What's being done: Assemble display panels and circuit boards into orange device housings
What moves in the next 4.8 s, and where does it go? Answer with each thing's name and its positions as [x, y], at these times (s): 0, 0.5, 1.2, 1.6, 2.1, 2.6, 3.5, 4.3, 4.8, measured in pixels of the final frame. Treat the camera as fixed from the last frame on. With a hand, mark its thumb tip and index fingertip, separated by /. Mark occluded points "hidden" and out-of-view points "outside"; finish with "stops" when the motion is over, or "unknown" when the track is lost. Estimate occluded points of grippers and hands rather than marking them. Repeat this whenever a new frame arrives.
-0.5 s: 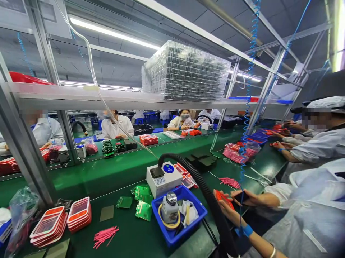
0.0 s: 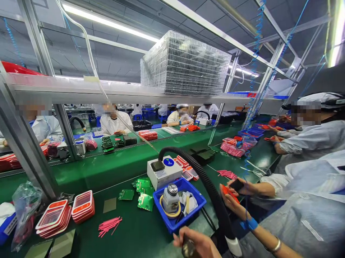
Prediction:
square display panel with white back: [188, 249] [173, 255] outside outside outside outside outside outside [118, 239]
orange device housing: hidden outside outside outside outside outside outside [125, 256] [118, 236]
right hand: [190, 230]/[194, 216] [189, 253]/[168, 229] outside/[140, 256] outside outside outside [118, 228]/[116, 227] [110, 221]/[111, 226] [119, 218]/[115, 231]

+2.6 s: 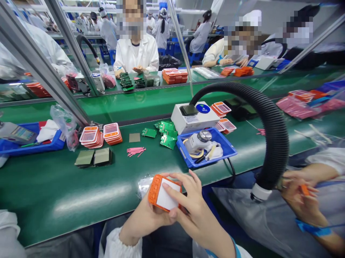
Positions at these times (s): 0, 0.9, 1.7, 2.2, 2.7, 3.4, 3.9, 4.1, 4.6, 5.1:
square display panel with white back: [168, 195] [147, 181] [149, 174] [142, 161] [142, 162] [141, 160] [141, 159] [140, 159] [138, 157] [137, 151]
orange device housing: [164, 193] [147, 178] [149, 172] [141, 159] [141, 160] [141, 158] [140, 158] [139, 157] [137, 155] [136, 150]
left hand: [178, 215]/[168, 173] [146, 191]/[151, 178] [148, 179]/[156, 177] [142, 164]/[148, 158] [143, 165]/[149, 162] [143, 163]/[150, 155] [142, 162]/[148, 156] [143, 160]/[147, 158] [139, 149]/[144, 156] [127, 141]/[143, 143]
right hand: [170, 210]/[162, 186] [141, 153]/[139, 153] [134, 148]/[135, 152] [142, 148]/[139, 155] [142, 152]/[139, 158] [142, 148]/[138, 153] [144, 146]/[143, 150] [141, 148]/[138, 140] [137, 149]/[136, 141] [137, 144]/[139, 140]

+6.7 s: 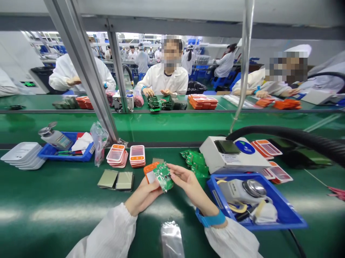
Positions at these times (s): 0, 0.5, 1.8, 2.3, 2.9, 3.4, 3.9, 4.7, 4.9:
orange device housing: [153, 173] [153, 178] [159, 183] [160, 186] [161, 186] [160, 183] [160, 186] stops
green circuit board: [163, 176] [163, 181] [161, 183] [162, 186] [162, 187] [161, 185] [160, 187] stops
left hand: [160, 179]/[163, 168] [160, 179]/[166, 172] [156, 171]/[166, 174] [157, 171]/[167, 177] [162, 177]/[168, 179] [160, 174]/[165, 174] [161, 174]/[165, 177] [160, 173]/[163, 175] [160, 173]/[167, 176]
right hand: [170, 174]/[165, 165] [167, 197]/[167, 161] [158, 192]/[157, 177] [164, 181]/[161, 183] [165, 181]/[161, 182] [159, 188]/[158, 178] [163, 182]/[160, 183] [163, 182]/[159, 180] [162, 182]/[159, 180]

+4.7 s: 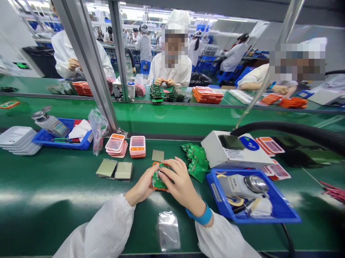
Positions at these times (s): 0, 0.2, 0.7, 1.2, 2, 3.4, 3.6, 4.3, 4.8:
square display panel with white back: hidden hidden hidden hidden hidden [164, 179] [164, 176] stops
orange device housing: [159, 177] [160, 178] [158, 174] [156, 171] [156, 168] [164, 176] [164, 173] stops
green circuit board: [160, 178] [161, 180] [159, 174] [158, 169] [159, 167] hidden hidden [168, 173] [174, 167]
left hand: [160, 164]/[163, 167] [161, 165]/[168, 168] [154, 160]/[165, 165] [154, 161]/[163, 157] [153, 167]/[159, 155] [151, 160]/[157, 161] [151, 160]/[155, 162] [158, 163]/[167, 164] [158, 162]/[168, 163]
right hand: [163, 173]/[159, 171] [162, 174]/[159, 171] [161, 179]/[160, 176] [161, 176]/[159, 170] [158, 176]/[158, 167] [175, 182]/[158, 172] [172, 180]/[158, 167] [157, 176]/[161, 165] [175, 165]/[173, 169]

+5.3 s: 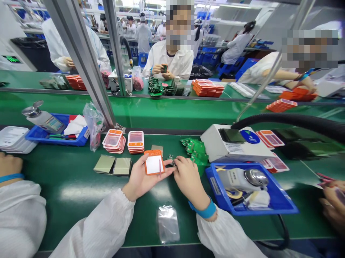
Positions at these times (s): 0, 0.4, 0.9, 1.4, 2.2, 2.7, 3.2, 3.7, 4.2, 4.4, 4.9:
square display panel with white back: [154, 165] [157, 171] [158, 168] [157, 170] [160, 172] [162, 172] [161, 173] [160, 173] [161, 174] [161, 174] [158, 170]
orange device housing: [154, 163] [158, 168] [159, 166] [158, 168] [161, 169] [162, 170] [162, 170] [161, 171] [161, 171] [161, 171] [159, 168]
pink connector strip: [160, 166] [163, 174] [163, 175] [171, 171] [170, 173] hidden hidden hidden hidden hidden hidden
left hand: [149, 154]/[161, 156] [156, 158]/[167, 162] [159, 160]/[165, 157] [164, 166]/[165, 163] [167, 168]/[167, 163] [171, 168]/[168, 161] [169, 167]/[165, 162] [168, 168]/[164, 163] [168, 168]/[165, 163] [168, 168]/[165, 164] [158, 160]/[164, 160]
right hand: [177, 166]/[172, 165] [174, 167]/[166, 167] [164, 171]/[163, 171] [171, 159]/[169, 161] [170, 159]/[166, 161] [172, 158]/[168, 160] [171, 163]/[165, 165] [171, 165]/[164, 168] [171, 165]/[164, 168] [170, 165]/[163, 168] [181, 157]/[176, 154]

